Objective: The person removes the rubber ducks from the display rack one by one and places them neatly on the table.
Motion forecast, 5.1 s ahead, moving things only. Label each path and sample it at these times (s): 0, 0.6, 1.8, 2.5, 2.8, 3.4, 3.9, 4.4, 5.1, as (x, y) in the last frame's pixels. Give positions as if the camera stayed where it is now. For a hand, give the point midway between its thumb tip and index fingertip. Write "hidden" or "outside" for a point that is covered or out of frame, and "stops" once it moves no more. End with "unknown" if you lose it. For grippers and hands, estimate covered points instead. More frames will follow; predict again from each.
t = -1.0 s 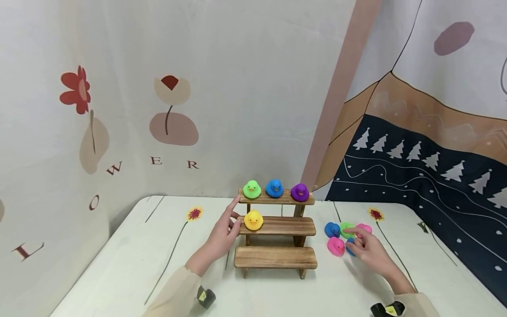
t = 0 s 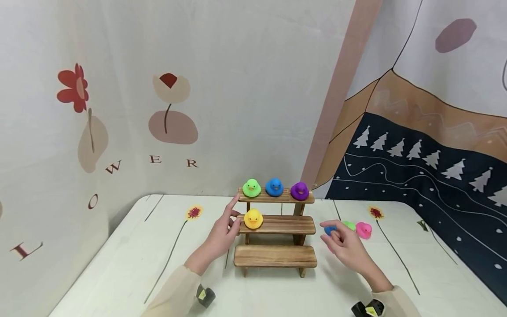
right hand: (314, 232) (298, 230) (279, 225) (266, 222) (257, 222) (252, 218) (246, 215) (244, 217) (253, 219)

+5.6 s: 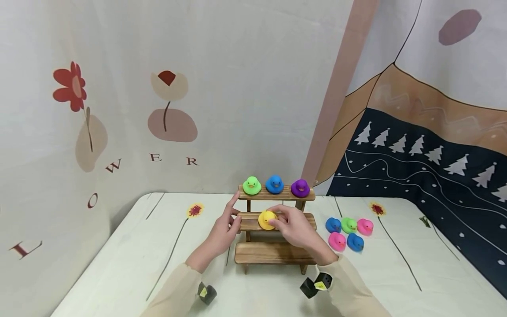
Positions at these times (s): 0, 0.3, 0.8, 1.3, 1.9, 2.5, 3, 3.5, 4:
yellow rubber duck: (267, 220) (273, 221) (281, 221) (287, 222) (299, 221) (307, 222) (313, 223) (318, 225) (323, 228)
right hand: (260, 218) (267, 219) (275, 219) (283, 219) (294, 219) (303, 221) (309, 222) (314, 225) (319, 228)

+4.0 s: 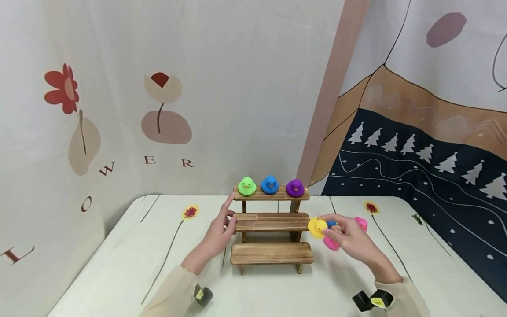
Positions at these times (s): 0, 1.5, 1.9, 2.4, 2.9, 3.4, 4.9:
yellow rubber duck: (318, 227) (360, 225) (367, 234) (369, 242) stops
right hand: (314, 227) (356, 224) (363, 233) (365, 240) (365, 241) (363, 232) (322, 209)

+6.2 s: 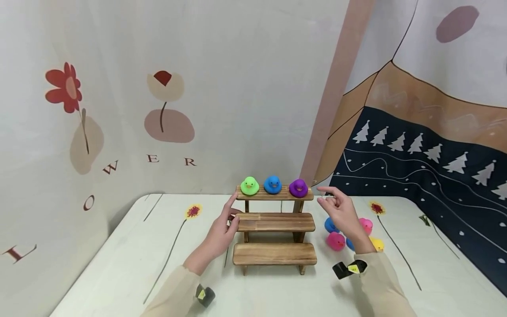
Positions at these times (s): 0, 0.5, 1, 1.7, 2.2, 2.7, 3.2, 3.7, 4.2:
purple rubber duck: (298, 188) (298, 188) (298, 188) (298, 187) (299, 188) (298, 191) (303, 194) (309, 199) (316, 206)
right hand: (311, 194) (303, 189) (298, 187) (295, 185) (296, 187) (294, 191) (300, 193) (306, 199) (313, 206)

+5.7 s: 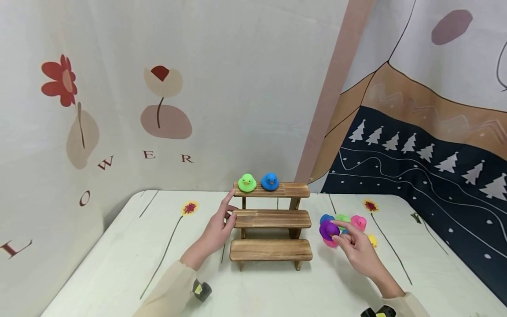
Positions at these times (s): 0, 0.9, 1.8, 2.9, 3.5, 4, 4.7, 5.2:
purple rubber duck: (330, 231) (337, 255) stops
right hand: (326, 231) (332, 252) (335, 255) (330, 242) (315, 226) (306, 217) (295, 192) (288, 187)

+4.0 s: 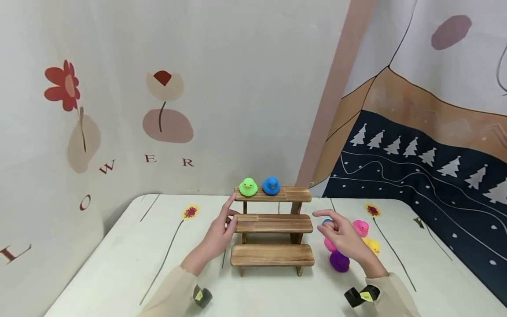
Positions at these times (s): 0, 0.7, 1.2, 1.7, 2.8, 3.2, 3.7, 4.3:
right hand: (308, 221) (297, 196) (290, 191) (282, 186) (265, 182) (265, 183) (266, 185) (272, 188)

